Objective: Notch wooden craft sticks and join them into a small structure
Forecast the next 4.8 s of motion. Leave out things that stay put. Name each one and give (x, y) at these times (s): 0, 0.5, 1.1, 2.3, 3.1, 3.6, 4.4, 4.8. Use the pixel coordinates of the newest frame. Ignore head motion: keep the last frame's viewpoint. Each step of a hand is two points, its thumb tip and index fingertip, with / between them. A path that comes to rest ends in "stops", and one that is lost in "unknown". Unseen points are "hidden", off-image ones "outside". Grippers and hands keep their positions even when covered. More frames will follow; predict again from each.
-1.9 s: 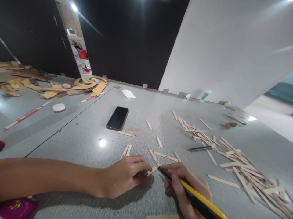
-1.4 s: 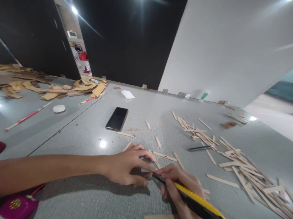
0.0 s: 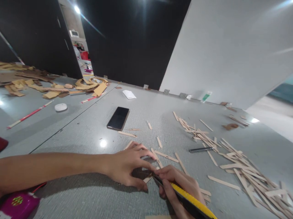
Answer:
yellow and black utility knife: (185, 197) (185, 196) (188, 197) (187, 200) (187, 200) (187, 199) (187, 189) (179, 207)
wooden craft stick: (151, 176) (151, 175) (149, 180) (144, 182) stops
left hand: (150, 200)/(158, 176) (150, 198)/(158, 176) (147, 200)/(162, 180) (147, 199)/(163, 179) (147, 199)/(162, 179) (146, 194)/(161, 179) stops
right hand: (164, 178)/(157, 181) (164, 179)/(160, 188) (160, 179)/(156, 187) (163, 176)/(159, 188) (158, 175)/(157, 190) (159, 175)/(157, 189) (156, 173)/(154, 184) (155, 186)/(152, 198)

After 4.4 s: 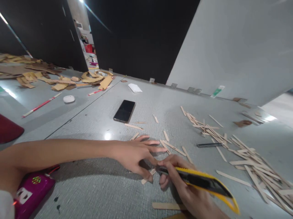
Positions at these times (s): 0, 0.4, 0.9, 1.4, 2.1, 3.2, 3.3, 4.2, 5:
yellow and black utility knife: (198, 181) (189, 198) (203, 188) (202, 185) (199, 187) (198, 190) (197, 190) (211, 191) (210, 190)
wooden craft stick: (151, 173) (151, 174) (153, 171) (159, 169) (160, 173) (160, 172) (160, 173) (163, 176) (161, 169)
left hand: (153, 184)/(162, 173) (153, 185)/(167, 171) (160, 171)/(161, 159) (156, 166)/(156, 167) (150, 169)/(155, 174) (154, 170)/(147, 170) (154, 170)/(146, 171) (155, 168)/(153, 170) (153, 187)/(160, 183)
right hand: (165, 165)/(162, 175) (164, 176)/(160, 187) (174, 163)/(168, 172) (169, 162)/(164, 168) (170, 165)/(163, 171) (168, 168)/(164, 176) (168, 168)/(164, 176) (180, 165)/(172, 170) (180, 165)/(176, 167)

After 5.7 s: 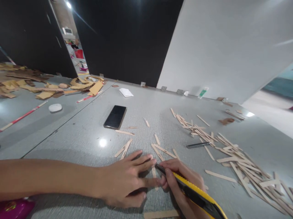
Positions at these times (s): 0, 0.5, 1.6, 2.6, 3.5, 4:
yellow and black utility knife: (192, 190) (189, 188) (185, 188) (181, 198) (189, 200) (186, 191)
left hand: (146, 197)/(165, 181) (148, 199)/(165, 179) (149, 203)/(164, 178) (147, 203)/(159, 175) (147, 206)/(160, 176) (148, 203)/(163, 176)
right hand: (165, 169)/(161, 172) (162, 168)/(159, 171) (161, 167)/(159, 174) (162, 172)/(158, 180) (169, 175)/(165, 186) (162, 170)/(160, 180)

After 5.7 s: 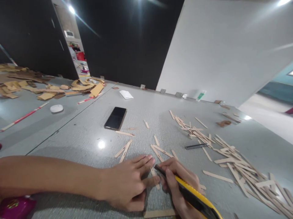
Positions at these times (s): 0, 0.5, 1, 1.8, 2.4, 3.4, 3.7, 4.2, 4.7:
right hand: (167, 168)/(164, 181) (161, 167)/(157, 177) (161, 168)/(161, 180) (165, 167)/(163, 180) (161, 166)/(161, 180) (159, 166)/(158, 176) (160, 167)/(159, 177) (161, 165)/(163, 181) unknown

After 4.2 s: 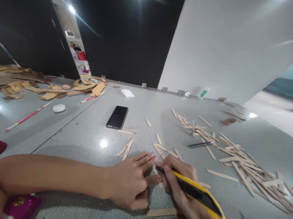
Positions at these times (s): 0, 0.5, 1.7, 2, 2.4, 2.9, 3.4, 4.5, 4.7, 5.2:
yellow and black utility knife: (192, 189) hidden (188, 182) (192, 177) (198, 169) (198, 154) (200, 159) (186, 185) (184, 187) (179, 190)
wooden craft stick: (157, 173) (156, 173) (156, 173) (156, 173) (153, 172) (150, 173) (149, 162) (154, 172) (154, 172) (151, 174)
left hand: (149, 201)/(163, 175) (147, 199)/(165, 177) (149, 197)/(163, 176) (149, 199)/(162, 177) (144, 189)/(159, 180) (155, 194)/(157, 183) (149, 179)/(156, 170) (149, 186)/(146, 185) (150, 185)/(147, 184) (150, 193)/(163, 176)

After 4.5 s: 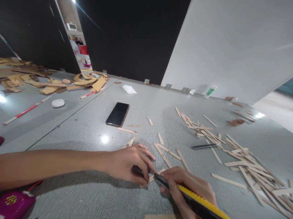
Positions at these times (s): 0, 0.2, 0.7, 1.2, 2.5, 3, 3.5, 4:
yellow and black utility knife: (192, 198) (191, 200) (184, 204) (186, 206) (187, 193) (191, 185) stops
wooden craft stick: (155, 176) (155, 176) (151, 177) (151, 178) (151, 175) (149, 181) stops
star-shaped craft stick structure: (198, 128) (198, 128) (198, 128) (198, 128) (198, 128) (201, 127) (173, 146) (165, 165)
left hand: (149, 189)/(146, 189) (150, 189)/(147, 188) (149, 197)/(164, 179) (150, 198)/(165, 180) (151, 195)/(165, 177) (156, 194)/(165, 171) (156, 157)/(157, 134) (156, 165)/(167, 152)
right hand: (167, 180)/(163, 188) (167, 181)/(163, 189) (165, 184)/(160, 191) (164, 186)/(159, 190) (180, 172)/(164, 163) (199, 124)/(194, 123) (173, 144)/(175, 148) (166, 159)/(165, 164)

